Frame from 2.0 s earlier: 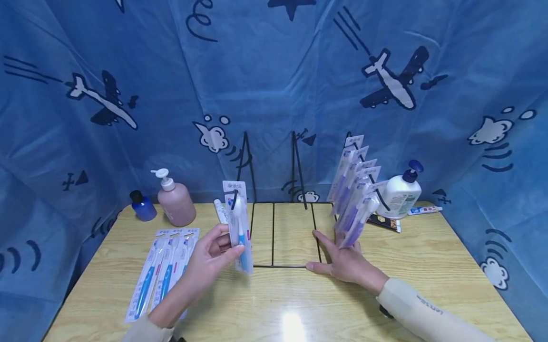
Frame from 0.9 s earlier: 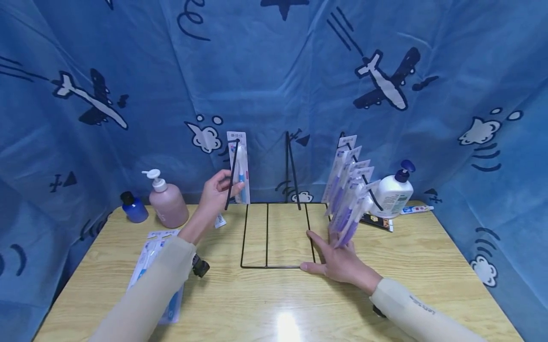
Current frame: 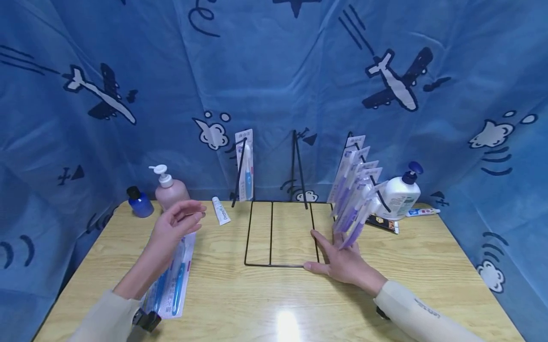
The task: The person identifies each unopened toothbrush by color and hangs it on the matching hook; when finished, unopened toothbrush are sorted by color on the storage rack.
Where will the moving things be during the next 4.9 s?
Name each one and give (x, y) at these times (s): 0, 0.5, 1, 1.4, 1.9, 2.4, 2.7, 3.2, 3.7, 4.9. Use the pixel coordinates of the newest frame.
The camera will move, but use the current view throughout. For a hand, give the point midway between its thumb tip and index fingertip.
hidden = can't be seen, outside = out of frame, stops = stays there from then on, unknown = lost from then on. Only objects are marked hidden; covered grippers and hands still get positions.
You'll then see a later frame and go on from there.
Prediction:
packaged blue toothbrush: (147, 267) (147, 267) (146, 271) (135, 275) (139, 272) (177, 254) (198, 247) (234, 249) (239, 223) (245, 172)
left hand: (205, 205) (157, 237) (148, 264) (144, 269) (146, 266) (182, 252) (202, 248) (233, 255) (240, 229) (245, 187)

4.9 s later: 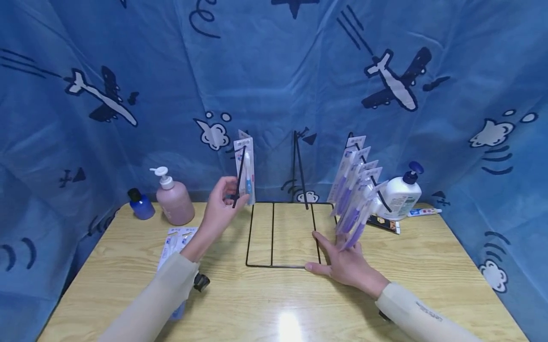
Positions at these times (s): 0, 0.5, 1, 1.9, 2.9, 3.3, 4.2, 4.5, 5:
packaged blue toothbrush: (168, 254) (168, 254) (168, 254) (153, 274) (184, 252) (206, 248) (239, 221) (245, 194) (245, 182)
left hand: (246, 188) (208, 204) (172, 235) (165, 271) (195, 259) (215, 260) (243, 234) (247, 211) (245, 201)

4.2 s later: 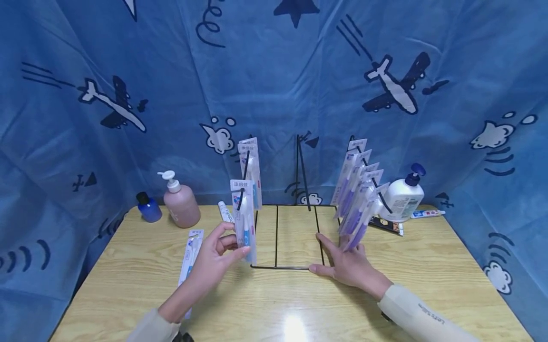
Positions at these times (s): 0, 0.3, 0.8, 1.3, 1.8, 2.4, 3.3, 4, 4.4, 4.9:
packaged blue toothbrush: (244, 221) (249, 195) (249, 185) stops
packaged blue toothbrush: (189, 262) (189, 262) (189, 262) (189, 262) (189, 262) (195, 271) (248, 260) (240, 234) (245, 228) (250, 196)
left hand: (248, 235) (252, 213) (250, 203) (223, 216) (195, 250) (195, 268) (240, 276) (242, 255) (244, 246) (250, 213)

